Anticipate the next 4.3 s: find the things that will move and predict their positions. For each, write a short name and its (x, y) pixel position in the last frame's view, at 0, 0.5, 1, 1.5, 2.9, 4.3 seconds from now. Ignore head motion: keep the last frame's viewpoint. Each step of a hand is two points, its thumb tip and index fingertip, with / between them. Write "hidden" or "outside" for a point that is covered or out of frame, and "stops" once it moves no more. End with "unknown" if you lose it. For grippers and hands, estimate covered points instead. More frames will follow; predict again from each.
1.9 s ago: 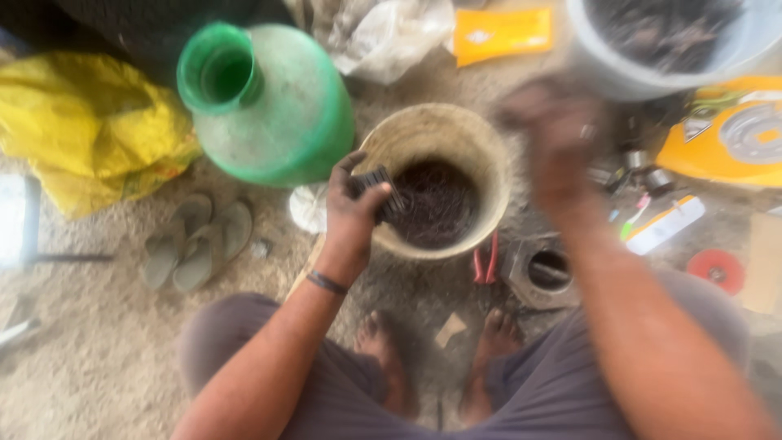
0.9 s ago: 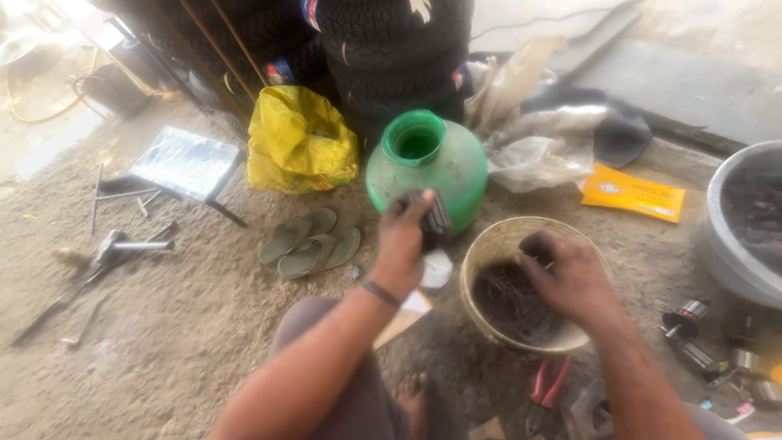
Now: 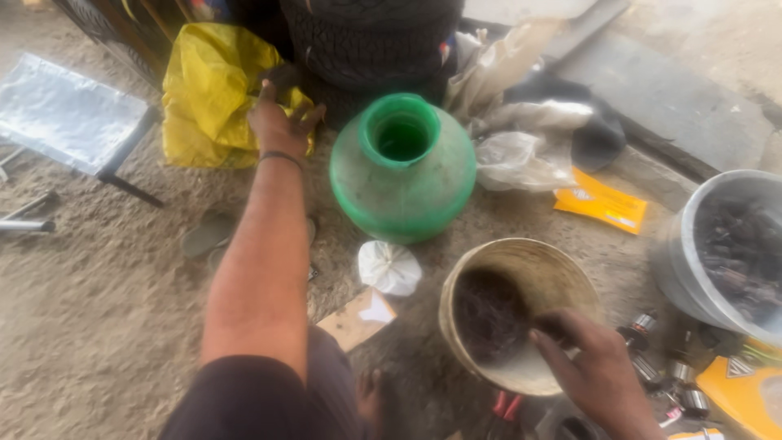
cream plastic bucket: (522, 315) (534, 315) (522, 301) (541, 315) (560, 301) (560, 301)
left hand: (272, 92)/(265, 101) (271, 135)/(249, 130) (332, 170)/(318, 155) (399, 248)/(397, 223) (473, 330)/(482, 311) (685, 334)/(710, 319)
right hand: (537, 340)/(540, 325) (536, 331)/(543, 315) (519, 312)/(537, 300) (529, 319)/(544, 306) outside (697, 344)/outside

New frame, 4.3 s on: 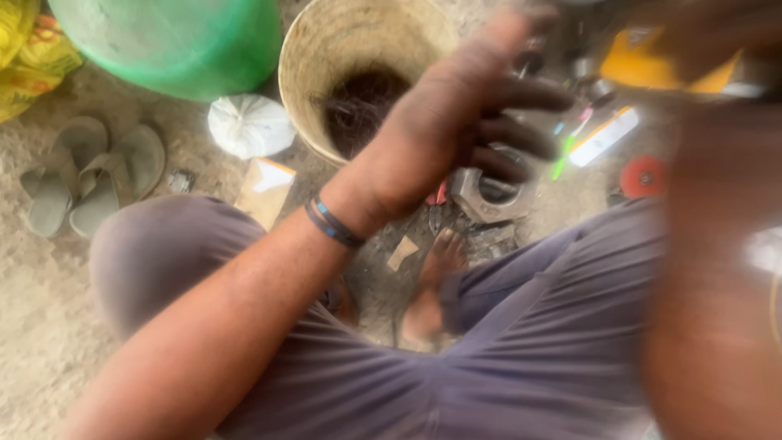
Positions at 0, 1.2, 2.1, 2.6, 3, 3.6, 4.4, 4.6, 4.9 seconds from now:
copper-wound stator: hidden (418, 188) (435, 192) (427, 178) (426, 174) (416, 153) (422, 154) stops
left hand: (474, 51)/(517, 33) (376, 125)/(459, 150) (422, 146)/(469, 178) (397, 124)/(463, 149) (391, 123)/(457, 140) (401, 130)/(406, 115) (422, 149)/(410, 118) stops
right hand: (487, 55)/outside (452, 180)/(455, 127) (447, 182)/(447, 154) (446, 176)/(456, 168) (443, 181)/(448, 170) (444, 182)/(437, 162) (462, 163)/(445, 154) stops

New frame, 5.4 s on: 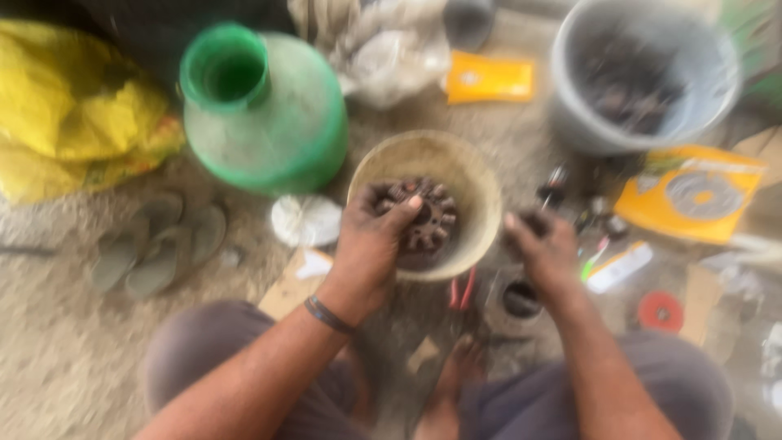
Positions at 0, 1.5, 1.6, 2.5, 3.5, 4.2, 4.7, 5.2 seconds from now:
copper-wound stator: (420, 215) (418, 192) (413, 197) (417, 194) (418, 188) (414, 200) (433, 205) (406, 200)
red-handled pliers: (461, 297) (504, 295) (515, 284) (514, 239) (461, 271) (454, 262) (446, 303) (445, 262)
left hand: (418, 204)/(410, 189) (364, 150)/(406, 160) (374, 159)/(404, 161) (419, 201)/(413, 170) (425, 209)/(435, 158) (410, 179)/(423, 175) (401, 185)/(450, 186) (410, 177)/(418, 178)
right hand: (504, 229)/(504, 227) (511, 265)/(501, 262) (526, 257)/(518, 250) (483, 275)/(478, 259) (459, 306)/(442, 317) (449, 288)/(457, 303) (455, 346)/(426, 315) (439, 308)/(430, 308)

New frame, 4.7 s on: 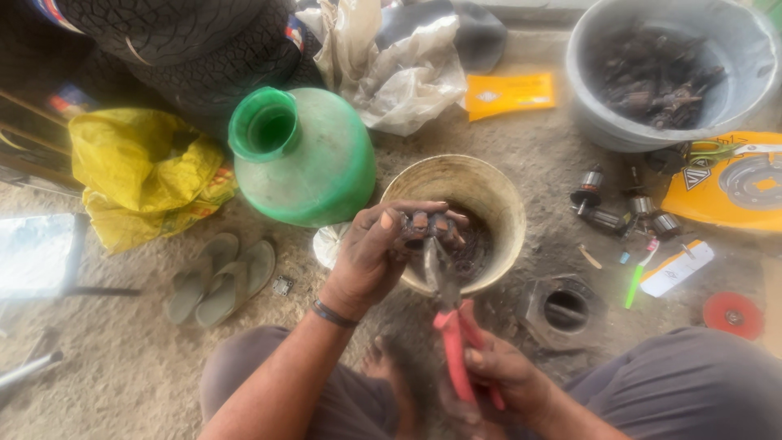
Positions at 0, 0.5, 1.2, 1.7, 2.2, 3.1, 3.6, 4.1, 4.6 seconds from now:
copper-wound stator: (425, 229) (408, 224) (415, 225) (413, 220) (420, 224) (410, 223) (398, 228) (425, 242) (443, 259)
red-handled pliers: (451, 318) (454, 278) (487, 266) (477, 260) (472, 269) (471, 271) (500, 259) (462, 333) (484, 302)
left hand: (391, 214)/(442, 209) (407, 203)/(419, 202) (395, 197)/(412, 213) (407, 203)/(421, 197) (438, 213)/(421, 201) (430, 207)/(421, 214) (407, 195)/(405, 209) (436, 220)/(432, 224) (453, 236)/(452, 240)
right hand: (471, 359)/(443, 331) (460, 323)/(452, 323) (486, 306)/(483, 303) (480, 298)/(486, 271) (474, 305)/(479, 271) (472, 310)/(469, 306) (504, 301)/(502, 280) (461, 311)/(471, 301) (478, 263)/(469, 254)

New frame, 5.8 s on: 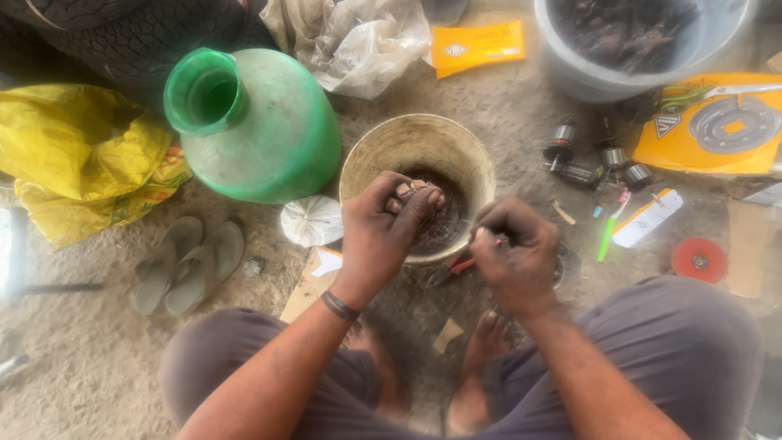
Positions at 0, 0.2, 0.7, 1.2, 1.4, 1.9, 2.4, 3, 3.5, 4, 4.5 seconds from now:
copper-wound stator: (415, 205) (416, 208) (421, 216) (426, 226) (427, 226) (426, 230) (428, 233) (431, 228) (438, 232) (420, 222) (429, 225)
left hand: (430, 193)/(420, 192) (431, 195)/(420, 196) (432, 207)/(429, 205) (433, 205)/(431, 207) (445, 218)/(437, 209) (443, 213)/(437, 212) (427, 201)/(429, 208) (447, 218)/(436, 210) (458, 228)/(442, 215) (403, 183)/(422, 194) (417, 194)/(431, 202)
right hand: (480, 234)/(477, 238) (462, 257)/(463, 261) (484, 236)/(483, 236) (462, 248)/(455, 227) (462, 246)/(456, 228) (471, 241)/(460, 232) (463, 241)/(456, 224) (468, 237)/(464, 231) (466, 234)/(469, 235) (474, 236)/(473, 226) (462, 242)/(450, 229)

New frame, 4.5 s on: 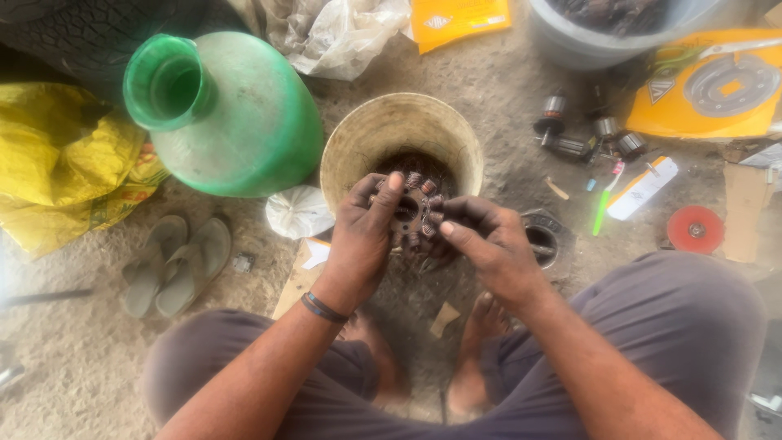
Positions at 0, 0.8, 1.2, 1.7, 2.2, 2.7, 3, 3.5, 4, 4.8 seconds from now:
copper-wound stator: (409, 210) (409, 208) (408, 207) (411, 221) (420, 231) (388, 219) (391, 224) (401, 236) (396, 234) (403, 238)
left hand: (394, 179)/(411, 187) (421, 211)/(410, 183) (418, 205)/(412, 178) (364, 182)/(415, 181) (404, 199)/(435, 195) (397, 173)/(396, 183) (378, 174)/(395, 191) (399, 189)/(419, 196) (404, 189)/(407, 206) (408, 189)/(410, 209)
right hand: (444, 227)/(433, 213) (448, 225)/(440, 209) (447, 228)/(443, 207) (452, 244)/(446, 230) (434, 249)/(434, 244) (446, 242)/(446, 247) (460, 210)/(461, 185) (418, 254)/(413, 245) (442, 231)/(439, 233) (422, 244)/(416, 241)

